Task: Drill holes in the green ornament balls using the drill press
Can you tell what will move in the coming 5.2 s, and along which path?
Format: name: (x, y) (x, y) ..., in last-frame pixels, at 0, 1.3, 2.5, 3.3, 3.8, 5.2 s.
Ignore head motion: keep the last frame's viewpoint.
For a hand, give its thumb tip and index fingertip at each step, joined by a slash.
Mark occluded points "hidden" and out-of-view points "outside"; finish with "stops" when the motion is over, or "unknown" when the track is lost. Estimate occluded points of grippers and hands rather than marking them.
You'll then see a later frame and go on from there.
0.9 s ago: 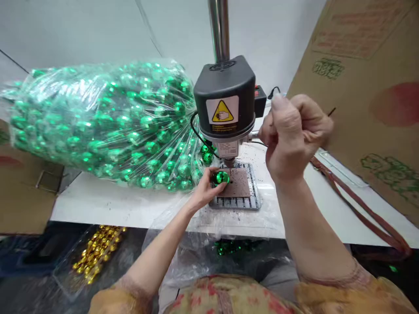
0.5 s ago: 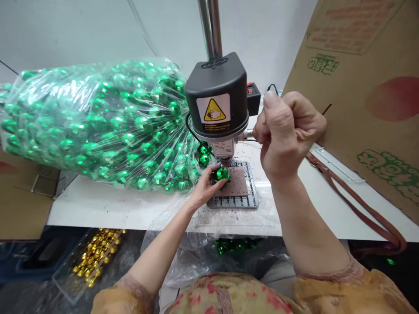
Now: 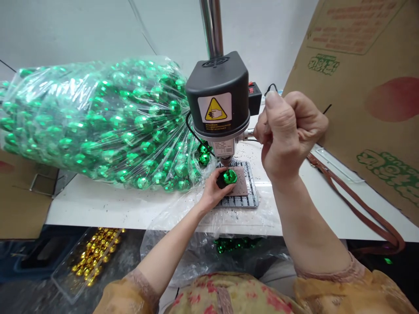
green faceted ornament ball: (230, 177) (230, 177) (228, 207) hidden hidden hidden
green faceted ornament ball: (204, 160) (204, 160) (204, 160) (202, 158) (212, 177) (229, 177)
drill press feed lever: (259, 133) (257, 141) (255, 132) (253, 133) (255, 133) (257, 134)
left hand: (234, 183)/(228, 169) (235, 184)/(228, 170) (234, 218)/(231, 200) (206, 164)/(209, 155) (216, 179)/(210, 168) (235, 182)/(227, 170)
right hand: (269, 93)/(277, 132) (262, 148)/(276, 170) (264, 91)/(278, 133) (268, 94)/(275, 134) (267, 97)/(277, 136) (266, 107)/(273, 140)

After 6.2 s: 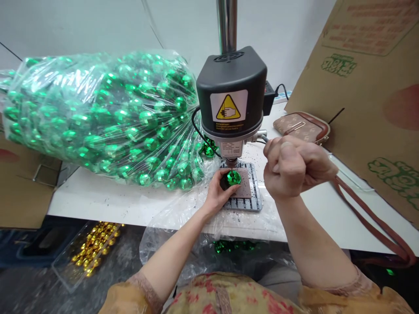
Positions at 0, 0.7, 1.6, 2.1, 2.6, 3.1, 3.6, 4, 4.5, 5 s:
green faceted ornament ball: (234, 179) (233, 179) (232, 264) hidden hidden hidden hidden hidden hidden hidden
green faceted ornament ball: (209, 152) (209, 152) (209, 152) (207, 151) (206, 151) (218, 174) (226, 170) (233, 175) (235, 178) (234, 178)
drill press feed lever: (268, 143) (267, 146) (268, 134) (267, 135) (269, 134) (269, 136) (271, 137) (271, 137) (271, 137) (269, 141)
left hand: (240, 183)/(230, 171) (240, 183)/(230, 172) (233, 286)/(238, 280) (209, 158)/(213, 152) (213, 146)/(210, 145) (218, 170)/(212, 165) (229, 172)/(221, 165) (236, 180)/(227, 168) (239, 184)/(231, 171) (239, 185)/(231, 172)
right hand: (275, 146)/(289, 172) (270, 164)/(286, 183) (288, 91)/(292, 134) (290, 92)/(291, 134) (288, 96)/(289, 142) (291, 96)/(291, 141) (292, 96)/(290, 142) (291, 98)/(292, 142) (291, 99)/(292, 143) (288, 127)/(293, 161)

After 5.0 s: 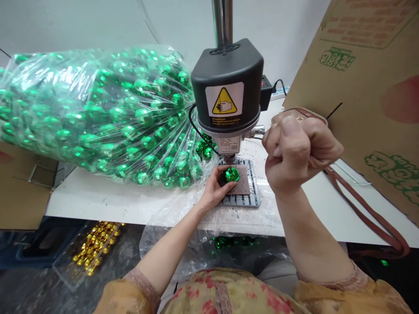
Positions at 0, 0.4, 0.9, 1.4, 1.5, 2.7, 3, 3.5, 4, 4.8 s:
green faceted ornament ball: (208, 153) (208, 153) (208, 153) (208, 153) (208, 153) (208, 153) (206, 151) (205, 163) (212, 176) (220, 198)
left hand: (237, 182)/(229, 169) (237, 182)/(229, 169) (237, 182)/(229, 168) (238, 182)/(229, 169) (238, 182)/(228, 169) (216, 225)/(226, 222) (210, 158)/(212, 147) (213, 167)/(205, 157) (221, 179)/(214, 168) (234, 206)/(220, 186)
right hand: (284, 121)/(290, 156) (281, 136)/(290, 163) (272, 148)/(284, 172) (270, 151)/(284, 176) (279, 124)/(287, 159) (287, 85)/(293, 129) (284, 83)/(288, 130) (287, 86)/(291, 130) (293, 86)/(289, 134) (294, 90)/(290, 134)

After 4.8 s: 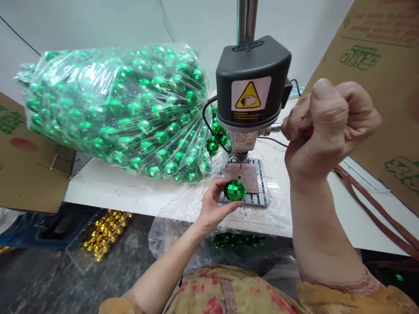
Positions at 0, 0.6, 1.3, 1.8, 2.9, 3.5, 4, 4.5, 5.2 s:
green faceted ornament ball: (235, 190) (241, 200) (246, 205) (247, 208) (232, 227) (226, 225) (229, 226) (233, 225) (245, 226)
left hand: (243, 202)/(230, 183) (247, 211)/(235, 189) (251, 213)/(240, 190) (240, 201)/(243, 193) (241, 221)/(235, 197) (237, 223)/(233, 199) (235, 224)/(234, 199) (237, 222)/(236, 201) (244, 222)/(243, 205)
right hand: (322, 83)/(312, 129) (320, 82)/(314, 129) (321, 81)/(314, 129) (324, 80)/(315, 130) (323, 88)/(317, 128) (322, 89)/(318, 133) (324, 90)/(316, 134) (327, 92)/(316, 134) (331, 92)/(318, 136)

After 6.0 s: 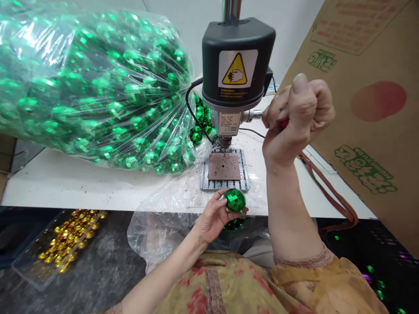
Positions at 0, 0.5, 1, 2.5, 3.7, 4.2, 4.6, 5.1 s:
green faceted ornament ball: (234, 201) (235, 201) (235, 200) (232, 195) (227, 192) stops
left hand: (228, 197)/(229, 191) (228, 195)/(232, 194) (228, 194)/(239, 197) (226, 186)/(237, 194) (233, 203)/(217, 191) (234, 205)/(217, 197) (232, 203)/(217, 195) (232, 204)/(218, 194)
right hand: (303, 73)/(291, 118) (308, 76)/(288, 120) (303, 76)/(285, 120) (295, 78)/(283, 123) (296, 81)/(284, 124) (297, 79)/(285, 125) (296, 81)/(285, 125) (294, 85)/(285, 125)

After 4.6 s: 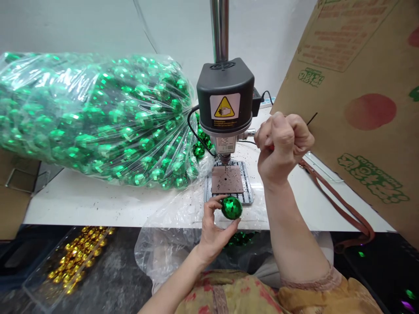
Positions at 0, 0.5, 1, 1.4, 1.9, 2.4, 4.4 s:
left hand: (237, 217)/(221, 210) (236, 218)/(222, 208) (235, 217)/(220, 206) (234, 216)/(219, 204) (234, 214)/(219, 202) (234, 211)/(220, 201) outside

